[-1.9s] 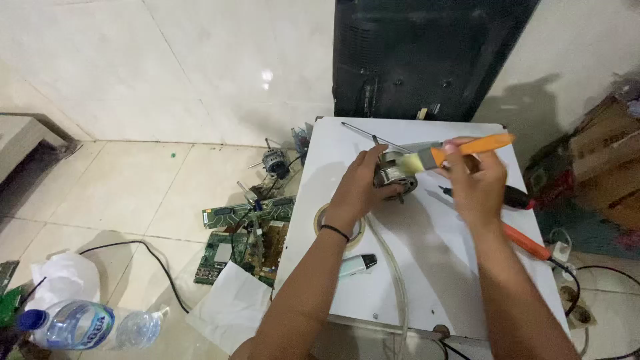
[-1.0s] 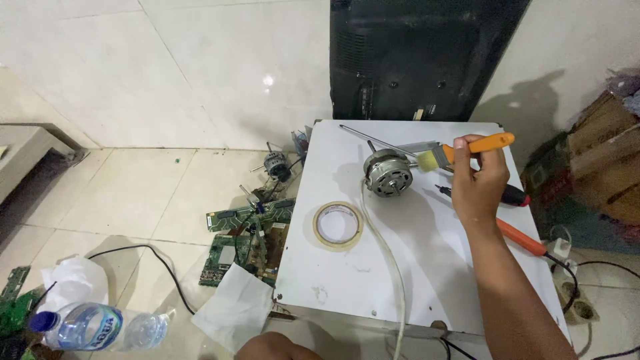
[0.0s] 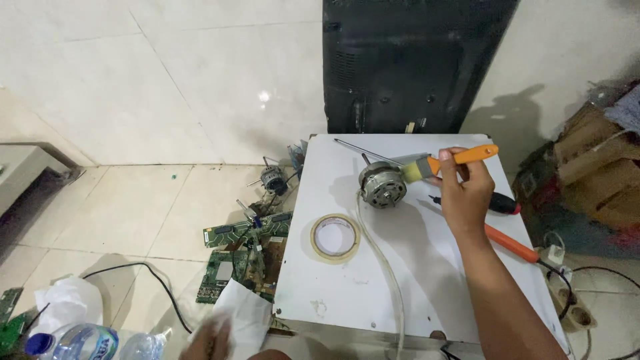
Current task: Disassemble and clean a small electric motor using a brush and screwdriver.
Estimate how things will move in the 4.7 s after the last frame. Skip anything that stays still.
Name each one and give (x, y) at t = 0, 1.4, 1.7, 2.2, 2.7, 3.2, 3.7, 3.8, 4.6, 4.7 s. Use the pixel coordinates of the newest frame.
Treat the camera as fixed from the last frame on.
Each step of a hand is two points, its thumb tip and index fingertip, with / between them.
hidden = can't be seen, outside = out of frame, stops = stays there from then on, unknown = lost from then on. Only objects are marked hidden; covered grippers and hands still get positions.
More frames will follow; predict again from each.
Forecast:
small silver electric motor with white cable: (382, 185) (381, 166) (385, 172) (389, 173) (392, 173) (375, 165) (371, 165) (371, 166) (373, 172) (372, 173)
orange-handled paintbrush: (447, 161) (472, 159) (472, 156) (462, 155) (466, 159) (463, 159) (445, 169) (445, 176) (468, 159) (472, 154)
left hand: (228, 327)/(227, 317) (405, 181)/(374, 148) (406, 185)/(389, 147) (408, 189)/(394, 146) (415, 188)/(395, 145) (380, 157)/(364, 135) (374, 153)/(360, 137) (370, 152)/(357, 138) (368, 156)/(365, 140) (367, 156)/(365, 141)
right hand: (443, 156)/(445, 152) (490, 146)/(483, 146) (493, 149)/(487, 150) (456, 152)/(454, 151) (468, 147)/(459, 147) (475, 150)/(469, 149) (439, 168)/(436, 169) (442, 169)/(439, 170) (475, 150)/(472, 149) (489, 143)/(483, 140)

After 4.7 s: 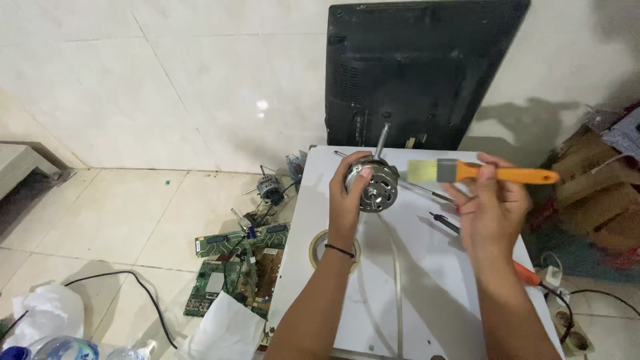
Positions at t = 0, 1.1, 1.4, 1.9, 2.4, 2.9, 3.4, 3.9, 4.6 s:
small silver electric motor with white cable: (375, 185) (376, 184) (361, 178) (370, 183) (370, 189) (372, 188) (375, 189) (377, 191) (370, 189)
orange-handled paintbrush: (475, 172) (460, 173) (459, 172) (470, 175) (471, 174) (454, 179) (449, 180) (455, 177) (614, 184)
left hand: (371, 168)/(370, 153) (375, 173)/(366, 159) (324, 158)/(353, 162) (332, 156)/(372, 171) (334, 160)/(351, 183) (338, 159)/(358, 185) (342, 163)/(363, 181) (346, 162)/(366, 182) (339, 160)/(356, 182)
right hand: (492, 162)/(486, 158) (469, 164)/(460, 164) (476, 168)/(467, 163) (480, 164)/(470, 166) (472, 165)/(464, 164) (450, 172)/(447, 173) (447, 178)/(445, 179) (457, 165)/(446, 165) (571, 188)/(572, 182)

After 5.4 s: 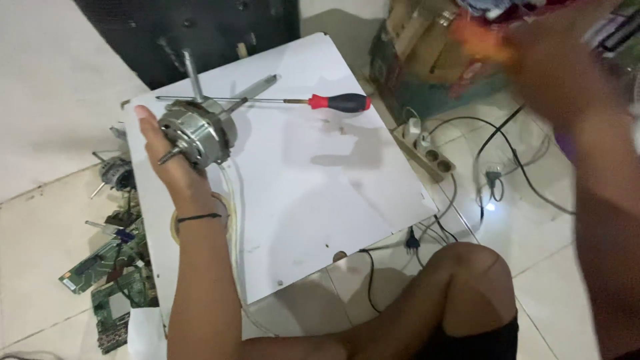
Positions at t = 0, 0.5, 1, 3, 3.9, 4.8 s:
small silver electric motor with white cable: (197, 133) (196, 136) (192, 133) (191, 139) (188, 143) (187, 143)
orange soldering iron: (482, 42) hidden hidden hidden (502, 247) (546, 272)
left hand: (141, 125)/(145, 109) (137, 123)/(144, 111) (130, 122)/(134, 106) (139, 133)/(150, 108) (136, 135)/(153, 113) (132, 134)/(160, 113)

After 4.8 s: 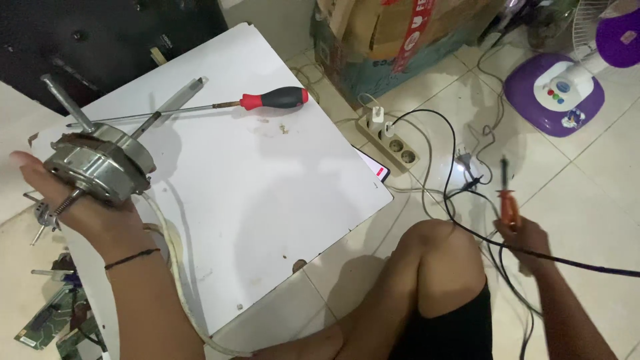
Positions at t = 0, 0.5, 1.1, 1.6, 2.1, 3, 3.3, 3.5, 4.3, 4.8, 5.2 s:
small silver electric motor with white cable: (102, 165) (111, 164) (167, 140) (160, 161) (101, 146) (59, 131) (64, 134) (60, 135) (69, 129) (106, 133) (124, 136)
orange-handled paintbrush: hidden hidden hidden (196, 102) (165, 91) (146, 61) (143, 47) (154, 54) (160, 43) (161, 50) (158, 65)
orange soldering iron: (508, 203) (468, 206) hidden hidden hidden hidden hidden hidden hidden hidden hidden
left hand: (23, 170)/(63, 139) (42, 167)/(41, 153) (101, 133)/(154, 131) (115, 143)/(141, 142) (59, 129)/(75, 124) (7, 121)/(23, 111) outside/(43, 135) outside/(39, 133) (107, 138)/(42, 101) (143, 157)/(68, 80) (153, 159)/(74, 84)
right hand: (496, 224)/(506, 233) (484, 222)/(499, 216) (370, 241)/(360, 232) (193, 90)/(197, 83) (149, 87)/(153, 90) (127, 54)/(129, 58) (119, 42)/(121, 46) (135, 51)/(136, 55) (143, 31)/(141, 31) (139, 46)/(152, 40) (140, 42)/(152, 43)

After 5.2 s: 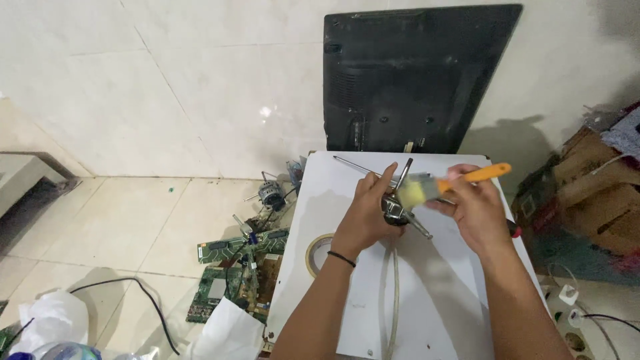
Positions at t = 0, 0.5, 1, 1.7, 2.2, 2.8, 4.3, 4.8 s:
small silver electric motor with white cable: (396, 209) (401, 212) (403, 217) (399, 210) (400, 212) (366, 205) (395, 203) (397, 212)
orange-handled paintbrush: (452, 184) (456, 180) (457, 186) (467, 187) (464, 186) (409, 169) (460, 184) (461, 197)
left hand: (399, 232)/(397, 168) (403, 235)/(401, 172) (403, 239)/(393, 170) (401, 237)/(397, 169) (401, 240)/(401, 173) (375, 230)/(364, 176) (402, 234)/(391, 174) (407, 238)/(399, 182)
right hand: (456, 169)/(457, 170) (452, 174)/(456, 171) (445, 181)/(439, 186) (456, 177)/(456, 182) (455, 176)/(451, 178) (405, 162)/(403, 163) (449, 167)/(446, 170) (453, 182)/(454, 187)

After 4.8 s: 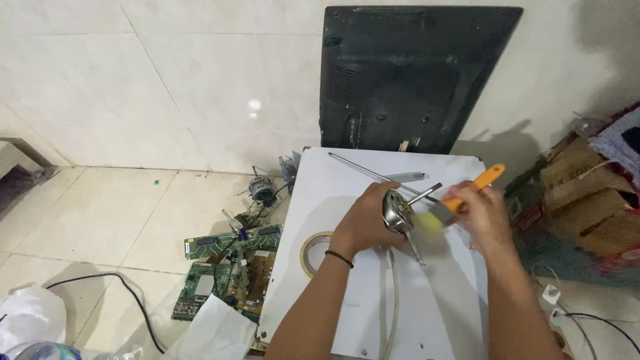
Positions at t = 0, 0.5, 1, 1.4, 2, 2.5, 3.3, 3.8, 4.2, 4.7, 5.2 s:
small silver electric motor with white cable: (397, 212) (393, 203) (380, 189) (363, 180) (370, 187) (364, 182) (323, 170) (304, 172) stops
orange-handled paintbrush: (460, 198) (451, 186) (464, 177) (451, 190) (457, 182) (435, 198) (389, 241) stops
long screwdriver with red and black handle: (375, 175) (375, 175) (375, 175) (375, 175) (375, 175) (375, 175) (444, 202) (429, 200) (421, 269) (433, 335) (416, 341)
left hand: (407, 239)/(399, 182) (404, 228)/(396, 179) (395, 192)/(374, 159) (365, 170)/(351, 157) (355, 172)/(361, 168) (346, 166)/(350, 173) (296, 156)/(307, 161) (280, 166)/(289, 161) (286, 165)/(296, 165) stops
right hand: (453, 183)/(453, 188) (457, 170)/(453, 175) (471, 167)/(461, 164) (455, 170)/(448, 171) (455, 167)/(447, 172) (424, 188)/(431, 187) (447, 208)/(454, 203) (432, 215)/(429, 200) (437, 286)/(428, 256) (437, 353)/(425, 326) outside/(411, 331)

